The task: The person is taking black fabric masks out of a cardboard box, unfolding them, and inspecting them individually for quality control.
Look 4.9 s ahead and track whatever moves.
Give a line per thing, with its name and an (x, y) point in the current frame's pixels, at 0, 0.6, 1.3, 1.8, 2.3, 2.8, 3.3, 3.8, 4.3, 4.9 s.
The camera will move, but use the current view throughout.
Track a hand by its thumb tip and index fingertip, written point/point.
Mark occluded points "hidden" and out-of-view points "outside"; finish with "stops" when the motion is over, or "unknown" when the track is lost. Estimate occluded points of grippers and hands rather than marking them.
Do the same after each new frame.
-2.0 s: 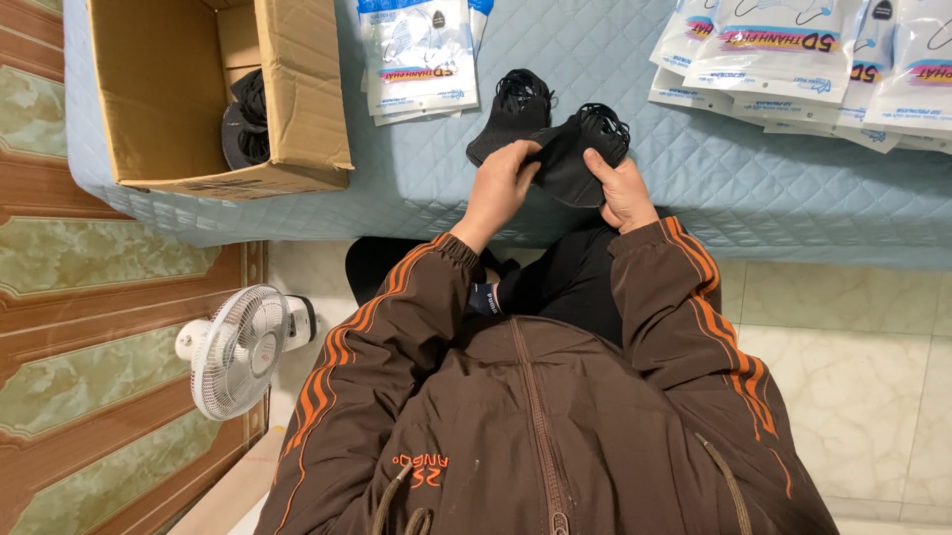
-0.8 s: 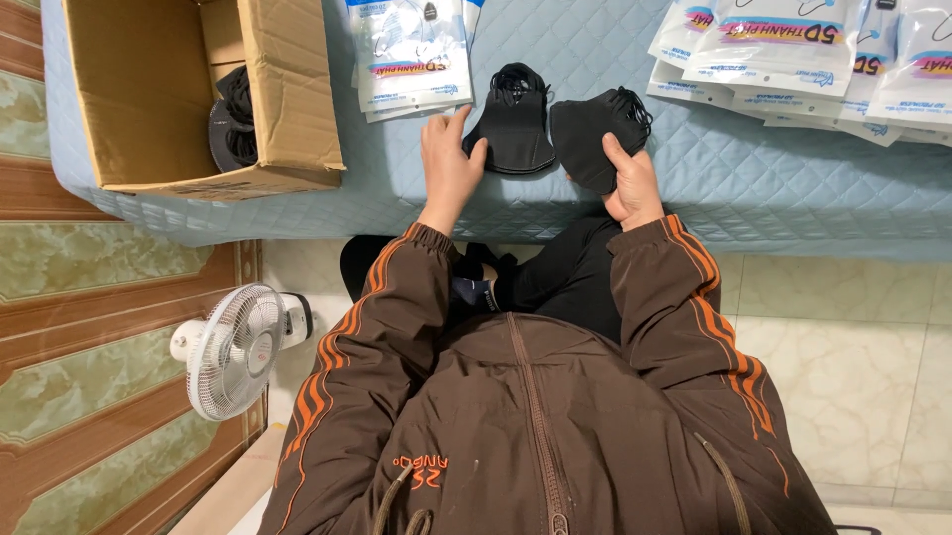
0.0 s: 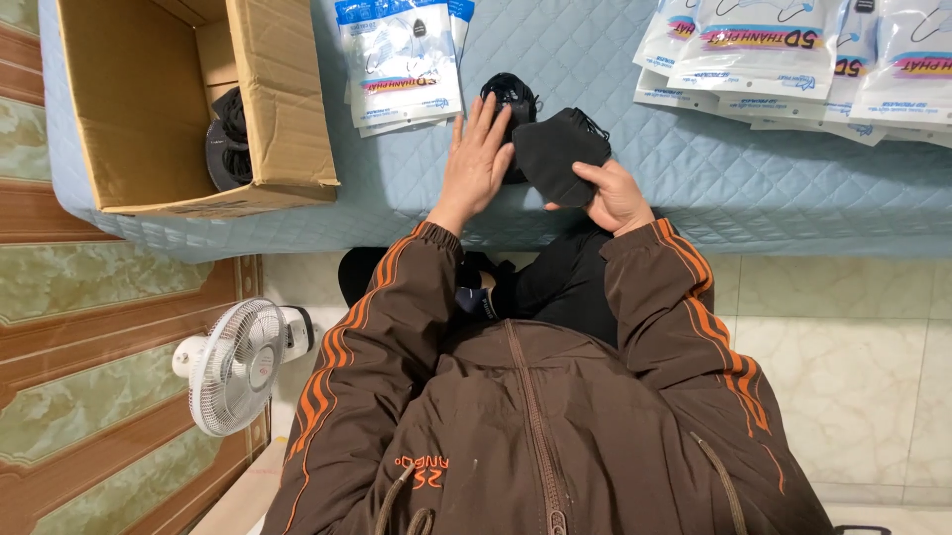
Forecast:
bunch of black masks: (559, 155) (563, 153) (573, 149) (600, 128) (574, 141) (561, 152) (558, 153) (560, 157) (603, 125) (560, 150)
left hand: (513, 144)/(510, 104) (533, 152)/(522, 122) (494, 145)/(500, 129) (466, 145)/(462, 126) (475, 146)/(462, 117) (492, 148)/(496, 122) (519, 154)/(511, 126) (502, 161)/(504, 146) (462, 133)/(462, 122) (477, 138)/(468, 121)
right hand: (577, 168)/(564, 146) (563, 174)/(561, 146) (576, 154)/(569, 139) (604, 135)/(606, 116) (583, 155)/(578, 135) (569, 169)/(572, 140) (561, 171)/(564, 144) (582, 145)/(573, 132) (618, 131)/(613, 119) (568, 168)/(570, 140)

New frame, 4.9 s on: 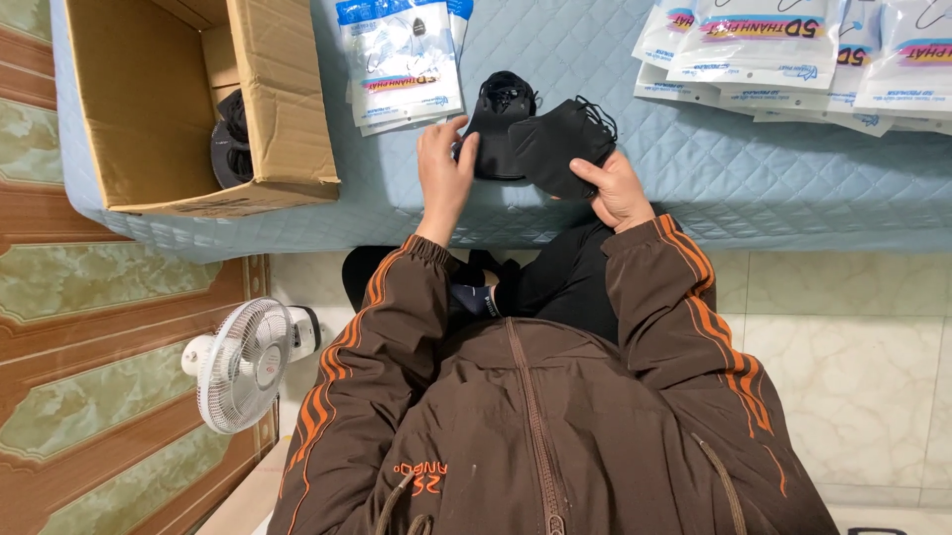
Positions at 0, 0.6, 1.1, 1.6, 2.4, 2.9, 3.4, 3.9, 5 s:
bunch of black masks: (562, 147) (559, 149) (573, 143) (602, 120) (582, 134) (567, 139) (564, 149) stops
left hand: (479, 137)/(470, 119) (514, 153)/(507, 140) (501, 150)/(504, 135) (464, 148)/(461, 134) (519, 150)/(508, 104) (524, 158)/(511, 115) (519, 144)/(514, 121) (514, 160)/(517, 146) (517, 184)/(469, 113)
right hand: (571, 165)/(573, 137) (564, 168)/(568, 145) (584, 145)/(578, 135) (619, 128)/(612, 121) (598, 144)/(596, 127) (594, 150)/(584, 143) (576, 157)/(574, 136) (575, 159)/(575, 140) (595, 148)/(583, 140)

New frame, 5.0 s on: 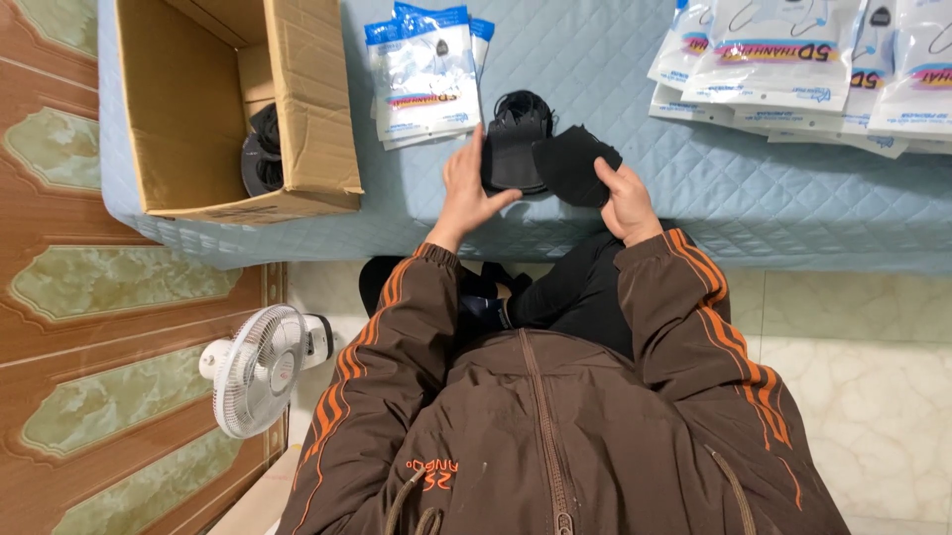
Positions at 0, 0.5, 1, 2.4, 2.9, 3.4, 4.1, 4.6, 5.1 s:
bunch of black masks: (574, 165) (561, 178) (561, 176) (554, 184) stops
left hand: (525, 192)/(480, 123) (523, 203)/(491, 131) (530, 204)/(494, 134) (518, 204)/(498, 139) (515, 207)/(496, 140) stops
right hand: (601, 158)/(590, 151) (585, 168)/(571, 162) (582, 169)/(570, 162) (575, 178)/(566, 172) stops

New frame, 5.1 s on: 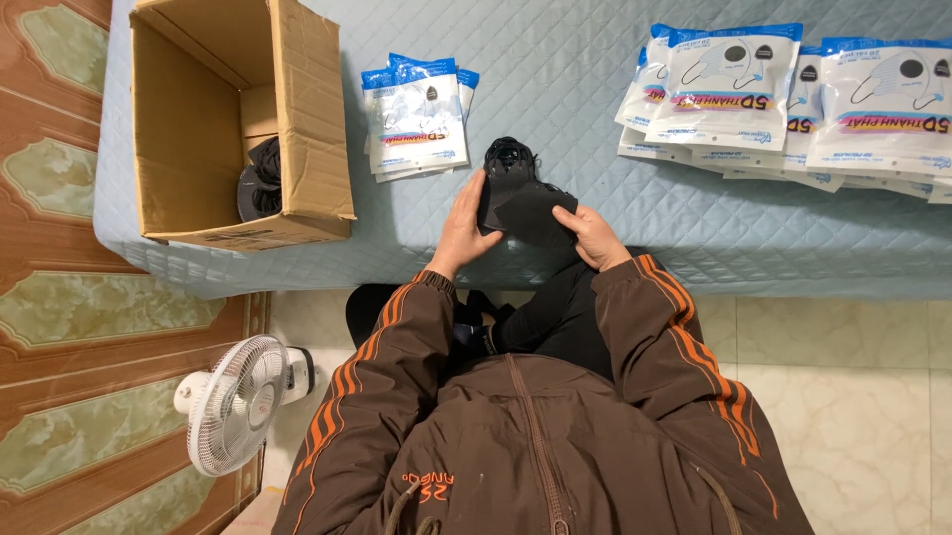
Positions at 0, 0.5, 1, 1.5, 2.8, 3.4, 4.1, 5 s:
bunch of black masks: (535, 213) (538, 214) (568, 195) (574, 181) (587, 183) (579, 193) (575, 196) (574, 204)
left hand: (502, 235)/(484, 171) (502, 233)/(484, 170) (504, 232)/(485, 171) (514, 201)/(491, 154) (478, 191)/(477, 173) (506, 227)/(474, 172) (499, 236)/(478, 176) (497, 234)/(479, 177)
right hand: (557, 208)/(547, 203) (556, 208)/(547, 201) (584, 194)/(579, 184) (595, 180)/(586, 165) (618, 178)/(606, 173) (610, 183)/(599, 186) (607, 182)/(598, 191) (601, 187)/(597, 195)

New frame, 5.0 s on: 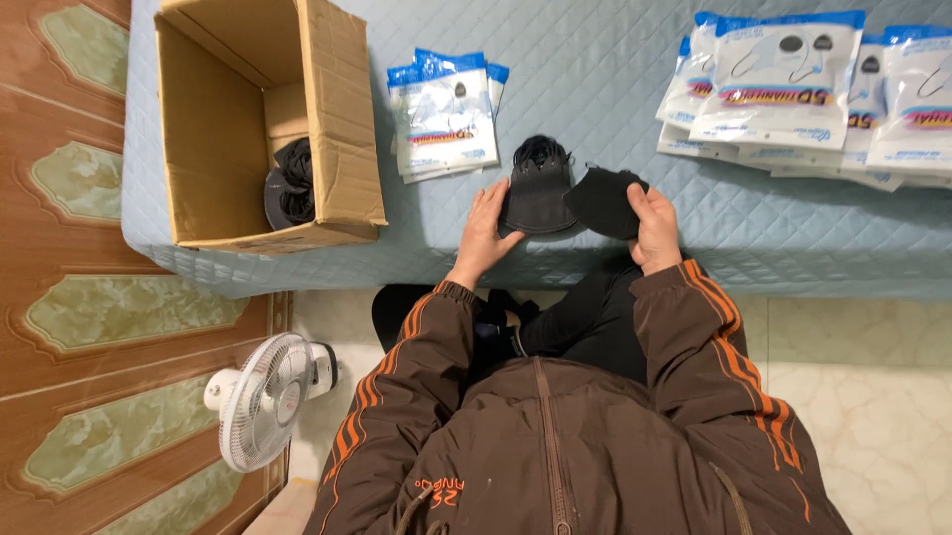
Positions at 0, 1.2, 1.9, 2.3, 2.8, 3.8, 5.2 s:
bunch of black masks: (605, 202) (581, 225) (637, 198) (585, 213) hidden hidden hidden
stack of black masks: (538, 189) (538, 189) (538, 189) (538, 189) (535, 186) (536, 207) (467, 217)
left hand: (524, 233)/(506, 175) (557, 234)/(552, 201) (512, 196)/(504, 162) (525, 192)/(519, 174) (517, 199)/(499, 166) (545, 228)/(518, 169) (465, 218)/(462, 211)
right hand: (634, 183)/(630, 193) (608, 205)/(600, 215) (671, 195)/(652, 196) (615, 197)/(608, 199) (558, 196)/(574, 182) (552, 208)/(555, 196) (475, 151)/(476, 138)

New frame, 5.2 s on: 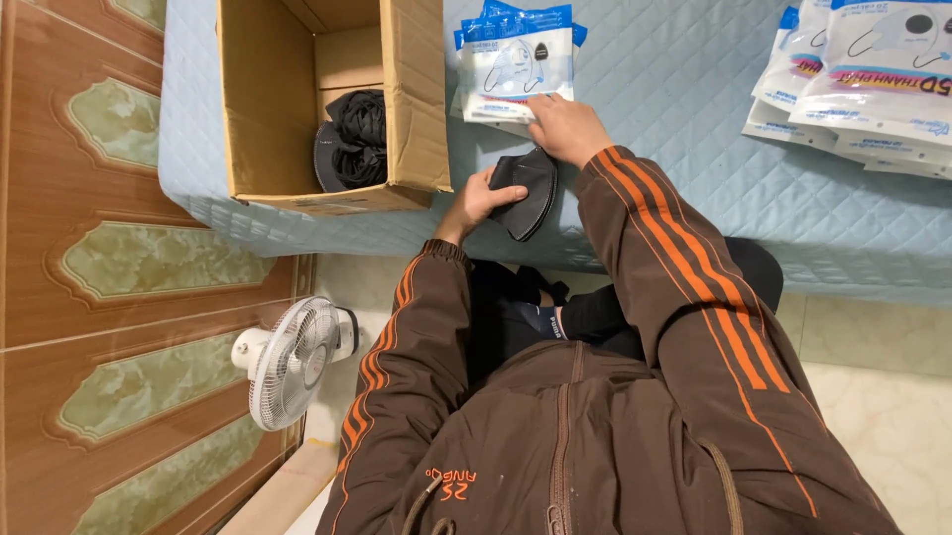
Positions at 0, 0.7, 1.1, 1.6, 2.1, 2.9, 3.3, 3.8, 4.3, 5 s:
stack of black masks: (524, 193) (521, 192) (531, 210) (570, 219) (570, 217) (573, 228) (578, 232) hidden hidden hidden
white and blue plastic pouch: (518, 68) (569, 92) (620, 119) (642, 167) (654, 163) (620, 174) (615, 179) (616, 174) (629, 184) (661, 191)
left hand: (521, 194)/(516, 185) (518, 194)/(517, 176) (527, 214)/(524, 196) (564, 217)/(559, 186) (572, 214)/(573, 164) (602, 201)/(577, 185) (595, 249)/(585, 230) (590, 231)/(586, 216) (555, 201)/(529, 186) (583, 222)/(585, 207)
right hand: (535, 121)/(537, 106) (567, 126)/(577, 133) (606, 158)/(610, 164) (603, 191)/(605, 200) (619, 191)/(622, 202) (601, 206)/(603, 214) (602, 214)/(597, 201) (596, 221)/(605, 227) (620, 250)/(640, 253) (667, 225)/(663, 220)

